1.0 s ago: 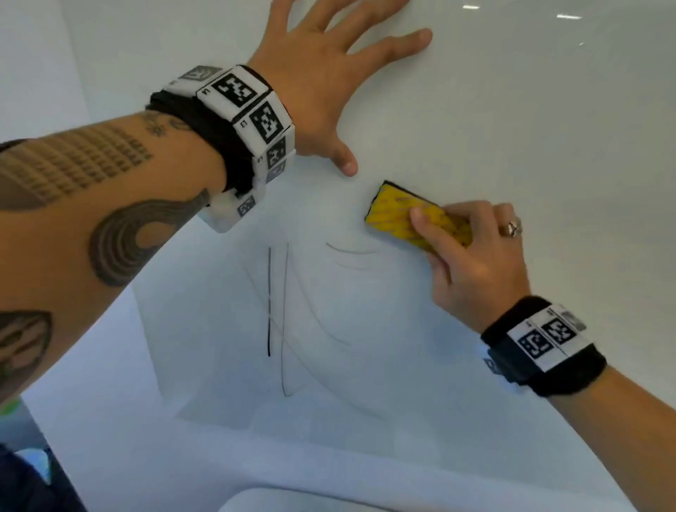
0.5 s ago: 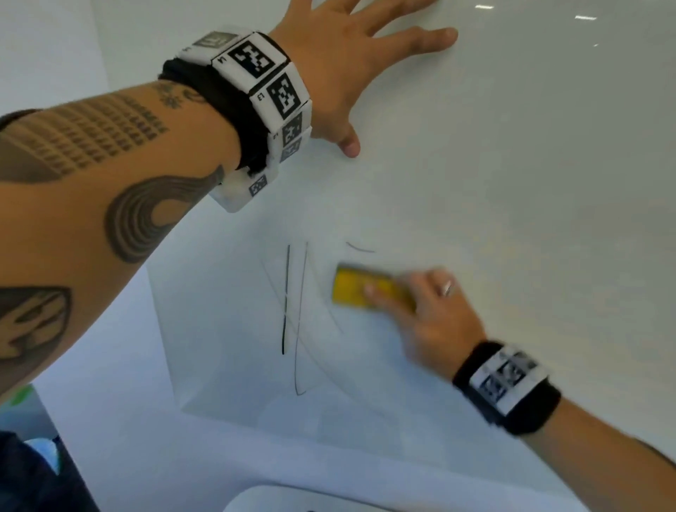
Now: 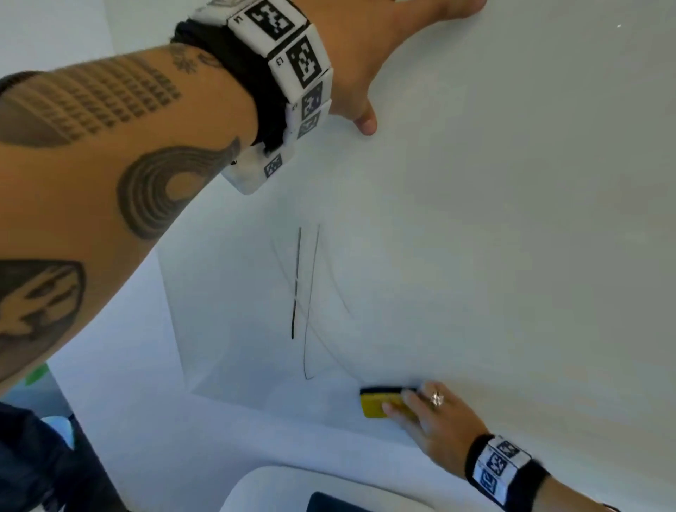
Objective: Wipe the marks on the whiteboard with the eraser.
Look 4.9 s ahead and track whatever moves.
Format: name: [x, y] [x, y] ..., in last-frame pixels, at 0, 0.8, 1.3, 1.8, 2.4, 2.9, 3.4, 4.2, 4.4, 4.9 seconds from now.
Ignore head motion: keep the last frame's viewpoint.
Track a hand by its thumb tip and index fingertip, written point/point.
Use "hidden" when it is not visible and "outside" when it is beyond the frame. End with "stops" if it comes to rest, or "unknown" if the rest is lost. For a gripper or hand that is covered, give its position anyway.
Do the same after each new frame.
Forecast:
yellow and black whiteboard eraser: [393, 403] [344, 359] [330, 352] [303, 298] [302, 360] [305, 245] [354, 129] outside [460, 30] [406, 63]
left hand: [369, 128]/[396, 27] [355, 125]/outside [285, 106]/outside [298, 127]/[338, 8] [297, 128]/[336, 10] [297, 128]/[334, 17] [276, 57]/[336, 4] [248, 74]/outside [262, 57]/outside [250, 56]/outside
right hand: [413, 409]/[392, 398] [365, 359]/[341, 349] [357, 362]/[330, 344] [334, 311]/[307, 285] [322, 364]/[305, 354] [325, 267]/[307, 238] [371, 168]/[362, 119] [535, 14]/outside [457, 82]/[466, 20] [414, 108]/[414, 56]

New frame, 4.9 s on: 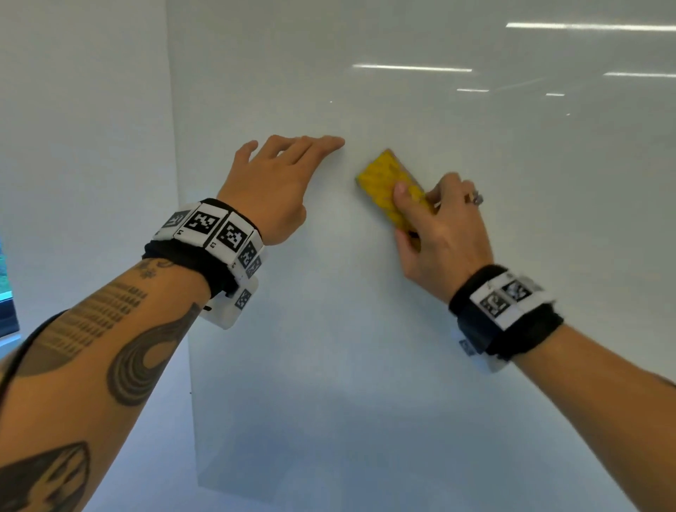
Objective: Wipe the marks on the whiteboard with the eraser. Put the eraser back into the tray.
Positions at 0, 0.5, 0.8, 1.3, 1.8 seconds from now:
yellow and black whiteboard eraser: [397, 194] [357, 251] [356, 401] [462, 471] outside
left hand: [283, 194]/[335, 136] [277, 193]/[329, 137] [311, 268]/[331, 223] outside/[426, 414] outside/[469, 503]
right hand: [406, 224]/[402, 189] [373, 273]/[362, 241] [367, 432]/[353, 390] [470, 509]/[458, 479] outside/[514, 510]

